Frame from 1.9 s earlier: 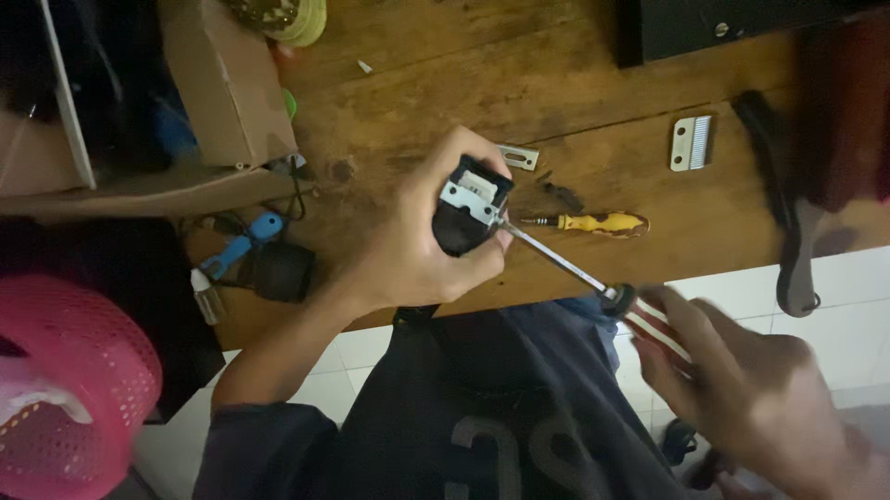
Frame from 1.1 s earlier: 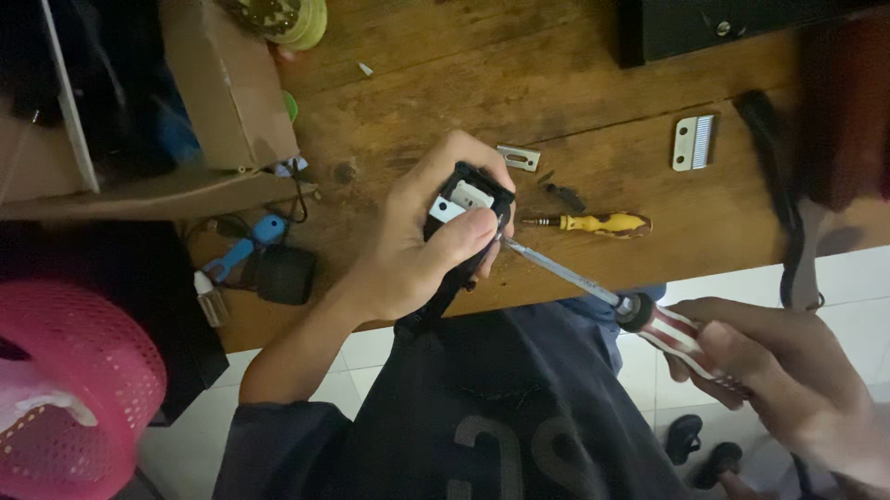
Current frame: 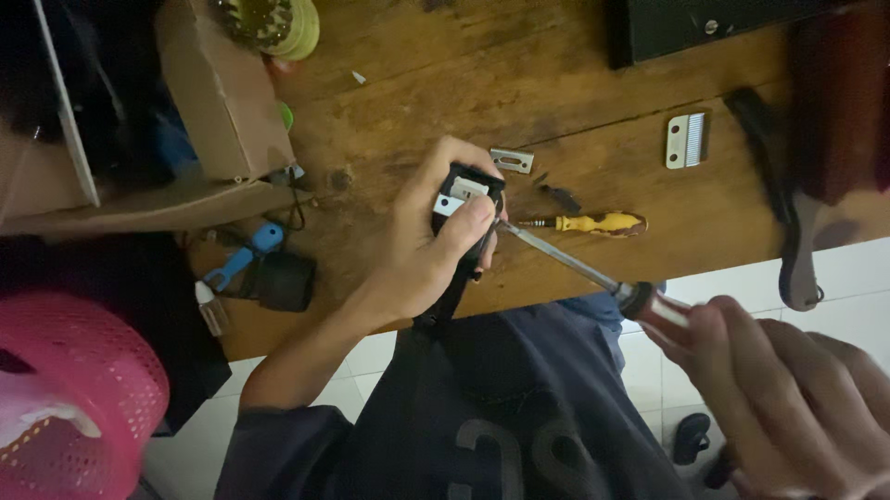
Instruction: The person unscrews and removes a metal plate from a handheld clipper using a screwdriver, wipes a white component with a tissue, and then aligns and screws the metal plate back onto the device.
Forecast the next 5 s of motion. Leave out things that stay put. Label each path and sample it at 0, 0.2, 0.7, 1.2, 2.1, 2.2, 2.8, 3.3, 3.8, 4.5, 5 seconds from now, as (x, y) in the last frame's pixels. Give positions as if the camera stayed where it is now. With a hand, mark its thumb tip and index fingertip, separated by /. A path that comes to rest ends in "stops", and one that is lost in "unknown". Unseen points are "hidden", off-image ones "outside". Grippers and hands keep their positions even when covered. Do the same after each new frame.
American flag pattern screwdriver: (637, 300) (641, 285) (637, 286) (640, 284) (645, 289) (659, 283) (650, 291) (650, 299) (650, 290) (640, 286) (641, 286)
left hand: (491, 199)/(493, 183) (481, 199)/(487, 182) (479, 189)/(486, 176) (484, 207)/(486, 185) (479, 226)/(481, 200) (479, 228)/(482, 202) (481, 218)/(490, 198) (487, 208)/(497, 195) (484, 208)/(494, 196) (479, 202)/(488, 189) (478, 211)/(484, 191)
right hand: (699, 355)/(715, 330) (665, 357)/(728, 274) (697, 318)/(711, 299) (675, 328)/(689, 274) (705, 339)/(687, 262) (711, 320)/(710, 266) (697, 316)/(708, 278) (692, 345)/(695, 297) (724, 349)/(724, 324) (722, 349)/(705, 322) (726, 311)/(734, 283)

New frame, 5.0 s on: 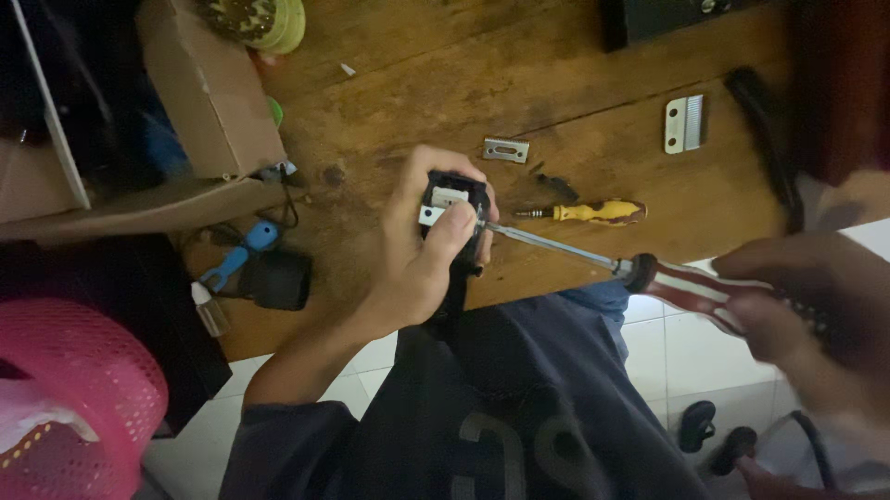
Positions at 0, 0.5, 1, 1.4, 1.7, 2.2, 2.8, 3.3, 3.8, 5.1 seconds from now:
black hair clipper: (453, 233) (448, 239) (452, 242) (446, 243) (441, 236) (463, 233) (471, 243) (463, 239) stops
American flag pattern screwdriver: (641, 274) (653, 286) (655, 295) (667, 279) (644, 276) (671, 260) (692, 237) (669, 272) (658, 286) (643, 280)
left hand: (469, 201)/(475, 181) (465, 201)/(475, 181) (467, 211)/(477, 176) (457, 209)/(469, 178) (451, 203)/(463, 169) (480, 215)/(483, 184) (492, 241)/(497, 206) (481, 230)/(482, 193) (472, 223)/(471, 190) (471, 193)/(489, 178)
right hand: (728, 296)/(736, 268) (729, 357)/(735, 358) (723, 360)/(730, 352) (744, 338)/(752, 328) (741, 349)/(746, 340) (750, 292)/(758, 271) (728, 258)/(735, 222) (706, 294)/(730, 246) (707, 327)/(729, 281) (682, 373)/(684, 375)

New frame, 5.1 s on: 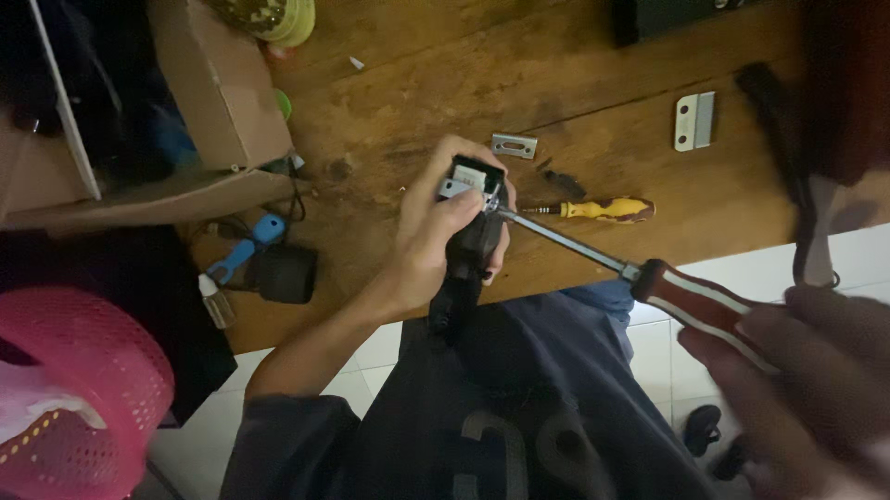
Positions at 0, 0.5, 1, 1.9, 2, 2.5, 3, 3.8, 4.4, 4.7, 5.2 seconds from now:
black hair clipper: (466, 236) (459, 233) (465, 238) (464, 238) (456, 239) (447, 234) (465, 241) (487, 238) (470, 235) (473, 243) (461, 231)
American flag pattern screwdriver: (648, 281) (653, 254) (663, 254) (688, 263) (677, 251) (666, 263) (723, 225) (697, 188) (654, 168) (645, 159) (632, 152)
small yellow screwdriver: (594, 210) (594, 210) (594, 210) (594, 210) (594, 210) (594, 210) (594, 210) (594, 210) (594, 210) (593, 229) (615, 212)
left hand: (475, 191)/(494, 176) (465, 193)/(477, 170) (477, 188)/(492, 174) (474, 212)/(484, 190) (466, 215)/(478, 183) (458, 219)/(462, 191) (484, 228)/(488, 198) (484, 243)/(493, 146) (485, 228)/(488, 180) (496, 252)/(488, 197) (475, 212)/(485, 167)
right hand: (687, 374)/(689, 376) (761, 312)/(783, 278) (714, 298)/(732, 263) (708, 308)/(725, 274) (725, 292)/(741, 259) (746, 305)/(761, 274) (779, 277)/(790, 252) (767, 233)/(772, 212) (673, 221)/(714, 210) (663, 215)/(696, 204) (683, 217)/(717, 197)

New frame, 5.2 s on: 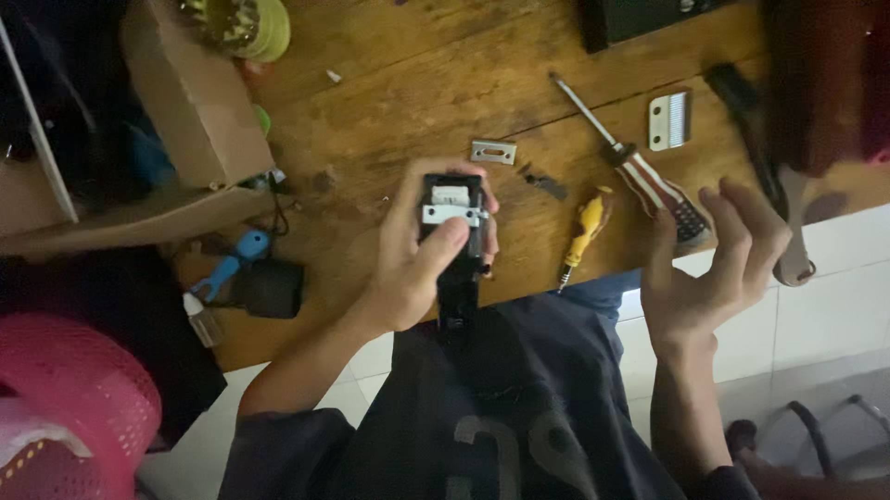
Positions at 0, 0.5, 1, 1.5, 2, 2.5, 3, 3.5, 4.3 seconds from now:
black hair clipper: (455, 239) (456, 218) (457, 205) (457, 203) (470, 218) (481, 228) (472, 227) (491, 232) (492, 248)
white tissue: hidden hidden hidden hidden hidden (655, 166) (515, 225) (531, 257) (791, 127)
left hand: (469, 220)/(477, 175) (461, 188)/(477, 150) (457, 168)/(483, 135) (455, 167)/(479, 125) (476, 198)/(495, 141) (497, 227)/(504, 168) (490, 227)/(491, 169) (507, 240)/(510, 185) (506, 236)/(525, 197)
right hand: (671, 221)/(702, 201) (574, 237)/(592, 221) (725, 181)/(755, 149) (683, 195)/(695, 151) (656, 224)/(646, 181) (715, 196)/(712, 127) (550, 246)/(537, 212) (544, 248)/(551, 213) (719, 163)/(743, 134)

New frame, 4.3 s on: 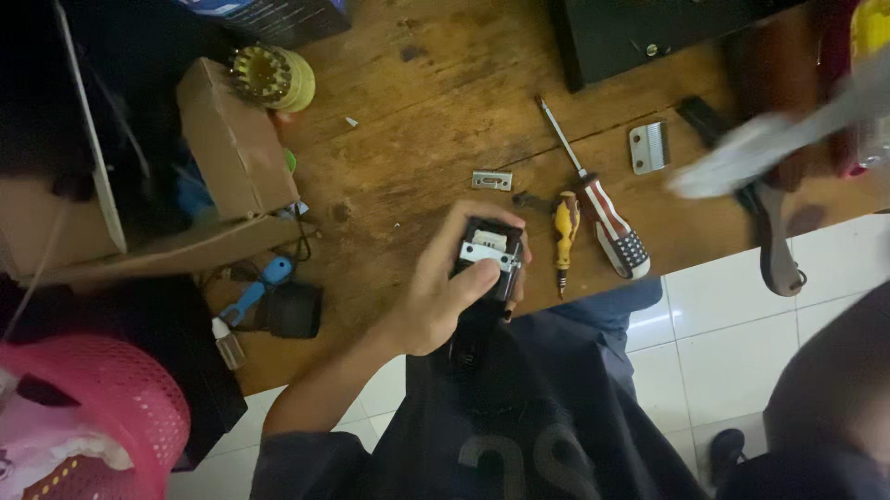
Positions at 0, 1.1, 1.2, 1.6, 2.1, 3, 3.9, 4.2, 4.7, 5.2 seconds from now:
left hand: (495, 261)/(513, 228) (508, 284)/(491, 228) (510, 288)/(493, 228) (504, 291)/(496, 233) (515, 304)/(502, 248) (505, 272)/(489, 228) (512, 264)/(504, 219) (514, 271)/(509, 226) (515, 281)/(513, 237) (501, 278)/(496, 232)
right hand: (688, 189)/(703, 162) (614, 254)/(613, 226) (539, 293)/(535, 263) (521, 286)/(528, 258) (517, 277)/(533, 267) (511, 279)/(520, 246) (522, 265)/(527, 244) (521, 265)/(533, 249) (529, 268)/(545, 260) (525, 266)/(533, 252)

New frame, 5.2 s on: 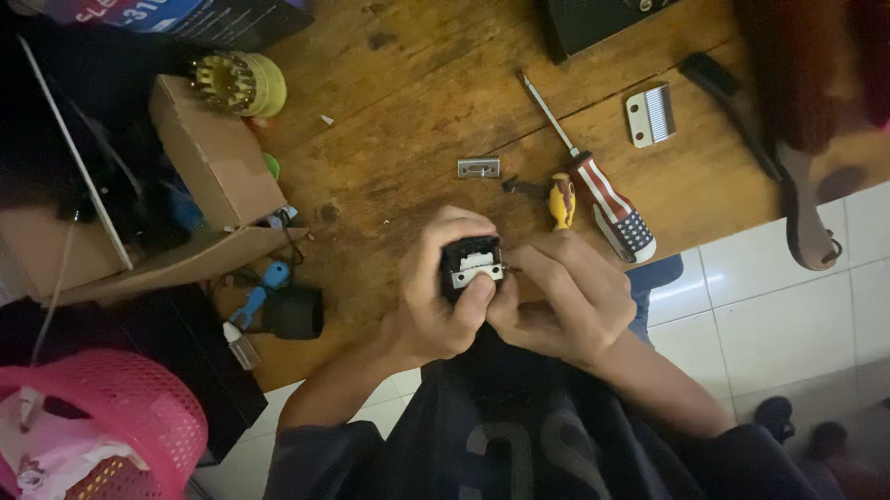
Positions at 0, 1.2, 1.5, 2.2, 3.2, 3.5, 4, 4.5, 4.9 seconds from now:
black hair clipper: (473, 269) (441, 261) (440, 258) (420, 271) (423, 276) (421, 276) (425, 281) (428, 277) (429, 275)
American flag pattern screwdriver: (583, 161) (583, 161) (583, 165) (608, 288) (612, 294) (613, 295) (628, 292) (658, 288) (669, 286)
left hand: (488, 274)/(479, 226) (465, 256)/(448, 215) (465, 250)/(450, 215) (439, 271)/(433, 223) (446, 282)/(440, 231) (445, 284)/(438, 231) (451, 293)/(446, 242) (455, 291)/(446, 241) (458, 286)/(450, 236)
right hand: (511, 261)/(516, 248) (605, 208)/(617, 201) (591, 216)/(619, 191) (658, 317)/(675, 263) (667, 323)/(672, 268) (676, 322)/(682, 269) (699, 314)/(684, 264) (719, 326)/(700, 281) (743, 346)/(715, 303)

